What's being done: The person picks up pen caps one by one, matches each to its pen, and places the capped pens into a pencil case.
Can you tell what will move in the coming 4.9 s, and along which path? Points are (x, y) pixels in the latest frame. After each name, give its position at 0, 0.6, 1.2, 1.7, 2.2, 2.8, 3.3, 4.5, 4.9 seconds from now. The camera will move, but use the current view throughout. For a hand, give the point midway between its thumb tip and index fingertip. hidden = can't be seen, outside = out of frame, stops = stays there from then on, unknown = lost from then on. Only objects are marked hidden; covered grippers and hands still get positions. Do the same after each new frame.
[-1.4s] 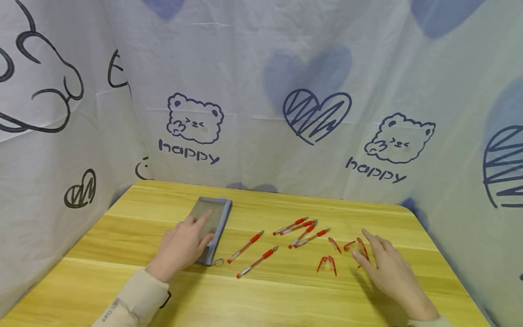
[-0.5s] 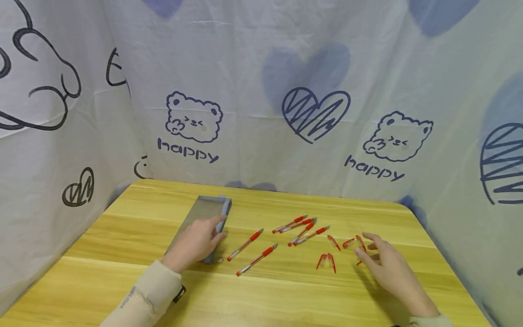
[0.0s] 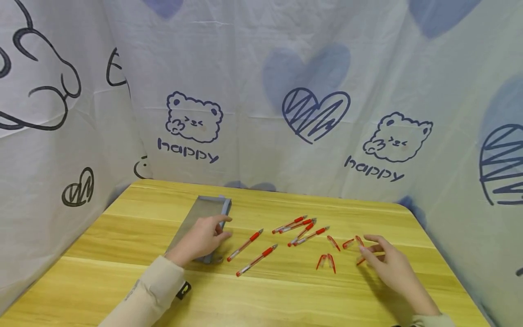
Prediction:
left hand: (231, 223) (238, 226) (241, 230) (243, 234) (243, 238) (247, 241) stops
right hand: (354, 237) (361, 237) (369, 235) (371, 233) (372, 232) (372, 232) (373, 231) (363, 230) (357, 230)

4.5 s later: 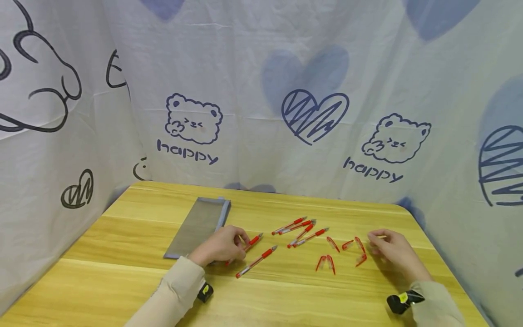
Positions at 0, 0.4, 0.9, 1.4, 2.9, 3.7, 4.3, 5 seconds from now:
red gel pen: (246, 248) (246, 246) (245, 243) (246, 242) (248, 243) (254, 245) (257, 246) (262, 249)
red and clear pen cap: (360, 244) (360, 244) (360, 245) (360, 245) hidden (348, 232) (332, 235) (318, 236)
left hand: (244, 246) (245, 243) (245, 242) (245, 241) (248, 241) (254, 242) (256, 244) (261, 248)
right hand: (362, 231) (356, 230) (350, 235) (350, 236) (357, 227) (340, 220) (328, 223) (317, 224)

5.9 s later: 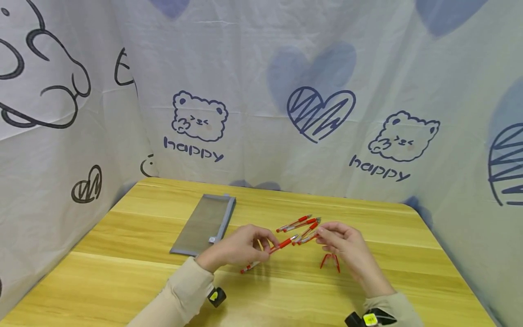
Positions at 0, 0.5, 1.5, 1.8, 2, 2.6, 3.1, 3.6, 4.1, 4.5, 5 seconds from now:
red gel pen: (272, 251) (274, 253) (275, 255) (275, 255) (275, 255) (274, 255) (275, 256) (276, 256) (273, 251) (256, 239) (244, 238)
red and clear pen cap: (312, 235) (308, 236) (303, 239) (301, 240) (301, 240) (300, 240) (300, 241) (300, 240) (295, 234) (267, 219) (252, 224)
left hand: (271, 248) (272, 250) (275, 251) (275, 251) (275, 251) (281, 251) (281, 252) (281, 252) (275, 247) (259, 233) (247, 229)
right hand: (313, 225) (309, 226) (304, 229) (302, 230) (300, 231) (300, 232) (300, 233) (299, 233) (298, 228) (304, 224) (310, 222)

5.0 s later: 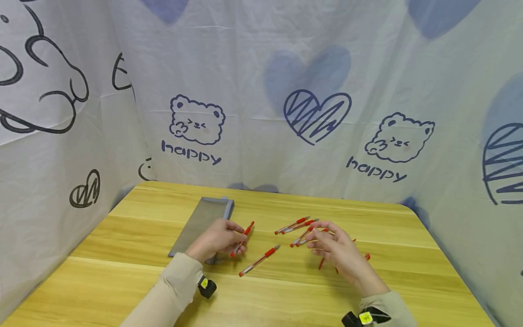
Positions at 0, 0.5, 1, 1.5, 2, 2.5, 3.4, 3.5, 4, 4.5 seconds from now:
left hand: (246, 231) (241, 229) (238, 227) (239, 227) (250, 232) (257, 238) (262, 246) (262, 247) (266, 251) (269, 256)
right hand: (308, 224) (311, 222) (314, 221) (314, 221) (317, 220) (323, 221) (335, 223) (336, 223) (343, 224) (346, 225)

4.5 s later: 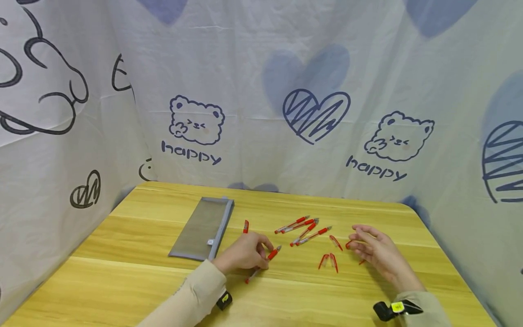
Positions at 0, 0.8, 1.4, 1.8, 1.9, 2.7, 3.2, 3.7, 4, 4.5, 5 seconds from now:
right hand: (345, 224) (358, 230) (364, 239) (363, 242) (363, 243) (360, 245) (358, 247) stops

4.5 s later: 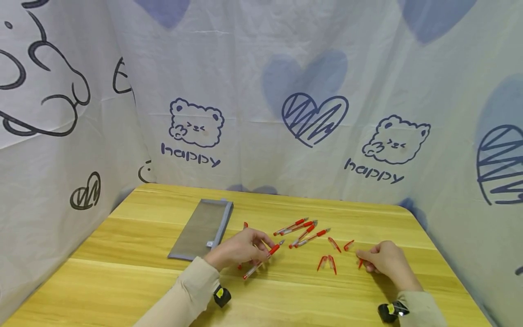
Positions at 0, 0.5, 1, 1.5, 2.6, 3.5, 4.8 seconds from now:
red gel pen: (264, 260) (264, 259) (264, 258) (266, 260) (275, 261) (283, 267) (283, 264)
red and clear pen cap: (361, 263) (363, 263) (366, 247) (364, 242) (342, 232) (326, 236) (309, 243)
left hand: (270, 249) (270, 249) (270, 248) (272, 249) (281, 250) (287, 255) (287, 254)
right hand: (355, 254) (355, 252) (358, 236) (357, 230) (336, 221) (323, 222) (309, 228)

